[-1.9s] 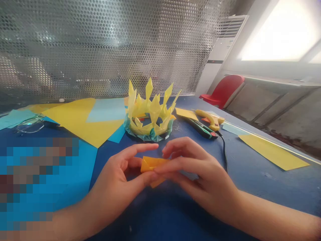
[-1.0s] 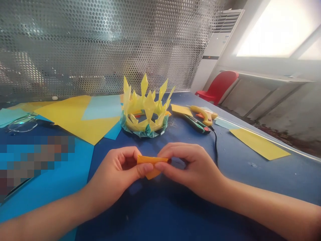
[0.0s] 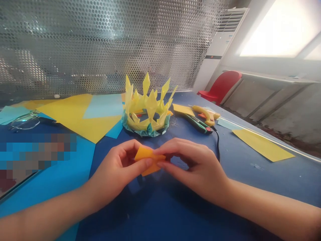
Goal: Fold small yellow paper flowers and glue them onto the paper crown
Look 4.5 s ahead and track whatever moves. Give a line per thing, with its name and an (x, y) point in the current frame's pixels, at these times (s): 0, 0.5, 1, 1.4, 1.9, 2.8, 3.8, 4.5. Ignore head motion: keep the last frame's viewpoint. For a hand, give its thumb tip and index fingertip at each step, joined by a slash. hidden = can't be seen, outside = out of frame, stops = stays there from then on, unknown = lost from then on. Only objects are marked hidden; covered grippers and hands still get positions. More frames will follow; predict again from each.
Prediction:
small folded yellow-orange paper: (149, 159) (149, 159) (146, 153) (148, 154) (148, 159) (153, 157) (158, 151) (157, 159)
left hand: (156, 156)/(153, 156) (153, 151)/(151, 149) (157, 162)/(153, 158) (159, 162)/(158, 158) (158, 165)/(154, 170) (147, 150)/(148, 151) (153, 156)/(150, 144) (158, 163)/(154, 143)
right hand: (159, 163)/(154, 156) (162, 159)/(159, 164) (159, 162)/(156, 169) (152, 166)/(155, 165) (154, 168)/(162, 175) (161, 149)/(160, 146) (165, 162)/(149, 167) (157, 160)/(153, 155)

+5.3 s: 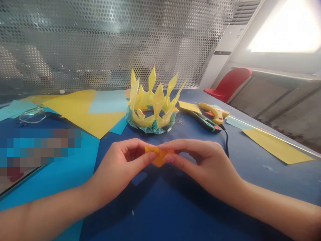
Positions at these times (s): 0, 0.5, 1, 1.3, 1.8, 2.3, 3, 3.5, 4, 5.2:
small folded yellow-orange paper: (159, 155) (159, 160) (159, 160) (157, 163) (159, 155) (159, 156) (161, 161) (157, 153) (160, 159) (160, 155)
left hand: (160, 153)/(160, 154) (162, 157)/(160, 166) (167, 167)/(161, 169) (165, 166)/(159, 175) (165, 163)/(164, 167) (166, 160)/(160, 169) (166, 161)/(159, 175) (156, 146)/(152, 149) (161, 153)/(156, 159) (161, 157)/(160, 161)
right hand: (164, 156)/(157, 149) (162, 161)/(160, 156) (159, 166)/(159, 161) (166, 166)/(163, 171) (168, 163)/(158, 159) (159, 165)/(158, 151) (158, 167)/(168, 169) (163, 166)/(159, 154) (163, 187)/(162, 158) (161, 162)/(162, 156)

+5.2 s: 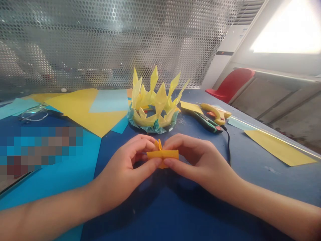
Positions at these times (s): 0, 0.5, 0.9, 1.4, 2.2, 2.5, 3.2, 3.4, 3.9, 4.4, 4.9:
small folded yellow-orange paper: (162, 155) (162, 155) (162, 157) (162, 159) (161, 152) (163, 149) (157, 153) (157, 158) (158, 161) (160, 158) (160, 164)
left hand: (163, 157)/(162, 160) (160, 156)/(159, 161) (161, 160)/(153, 161) (165, 161)/(156, 147) (156, 148)/(163, 152) (162, 158)/(165, 156) (166, 168)/(149, 148) (167, 172)/(162, 156) (169, 160)/(167, 162) (160, 147)/(169, 148) (164, 154)/(171, 157)
right hand: (163, 161)/(164, 155) (164, 161)/(165, 154) (163, 165)/(162, 145) (159, 164)/(164, 161) (164, 165)/(166, 166) (168, 159)/(167, 160) (163, 168)/(172, 162) (163, 176)/(171, 164) (169, 162)/(165, 161) (175, 154)/(165, 158) (175, 159)/(165, 165)

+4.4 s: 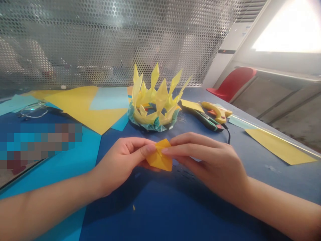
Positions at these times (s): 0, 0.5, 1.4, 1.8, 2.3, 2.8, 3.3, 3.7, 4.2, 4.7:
small folded yellow-orange paper: (160, 155) (161, 160) (159, 166) (157, 153) (158, 150) (159, 156) (158, 152) stops
left hand: (160, 144)/(170, 145) (165, 151)/(172, 154) (169, 157)/(165, 160) (157, 148)/(157, 139) (159, 151)/(150, 152) (167, 166)/(162, 159) (163, 155)/(153, 156) (167, 159)/(161, 145) (171, 164)/(157, 160) (165, 154)/(157, 155)
right hand: (176, 152)/(166, 155) (176, 156)/(166, 162) (170, 160)/(169, 167) (164, 171)/(159, 168) (168, 159)/(165, 160) (173, 158)/(171, 165) (165, 158)/(167, 159) (165, 157)/(167, 160) (163, 159)/(171, 161) (159, 158)/(167, 161)

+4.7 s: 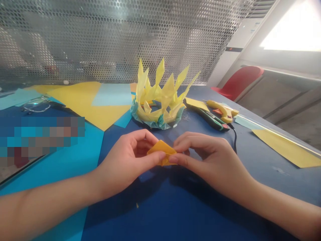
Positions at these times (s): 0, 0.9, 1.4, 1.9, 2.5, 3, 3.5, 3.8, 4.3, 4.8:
small folded yellow-orange paper: (162, 152) (161, 149) (165, 155) (166, 157) (163, 154) (162, 155) (168, 158) (168, 161) (167, 157) (167, 155)
left hand: (172, 152)/(162, 153) (168, 144)/(160, 147) (170, 150)/(164, 142) (172, 158)/(163, 148) (170, 166)/(163, 148) (171, 166)/(167, 153) (173, 156)/(175, 144) (175, 163)/(175, 142) (175, 162)/(171, 137) (173, 156)/(172, 135)
right hand: (165, 157)/(173, 160) (160, 163)/(169, 159) (162, 161)/(174, 175) (171, 154)/(177, 162) (171, 153)/(173, 150) (171, 156)/(173, 159) (176, 154)/(177, 156) (177, 158)/(175, 165) (175, 160)/(169, 161) (169, 156)/(174, 156)

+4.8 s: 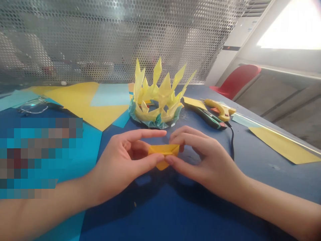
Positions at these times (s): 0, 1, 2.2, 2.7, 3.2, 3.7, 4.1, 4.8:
small folded yellow-orange paper: (164, 154) (164, 160) (162, 159) (164, 165) (161, 163) (164, 161) (163, 163) (164, 151)
left hand: (169, 154)/(168, 134) (167, 149)/(172, 148) (162, 144)/(176, 152) (174, 166)/(179, 159) (168, 161)/(164, 169) (168, 152)/(179, 153) (170, 154)/(168, 159) (169, 162)/(154, 154)
right hand: (166, 155)/(171, 154) (168, 162)/(170, 163) (183, 150)/(166, 154) (175, 158)/(165, 158) (164, 162)/(170, 164) (165, 156)/(174, 159) (172, 150)/(163, 138) (166, 161)/(175, 160)

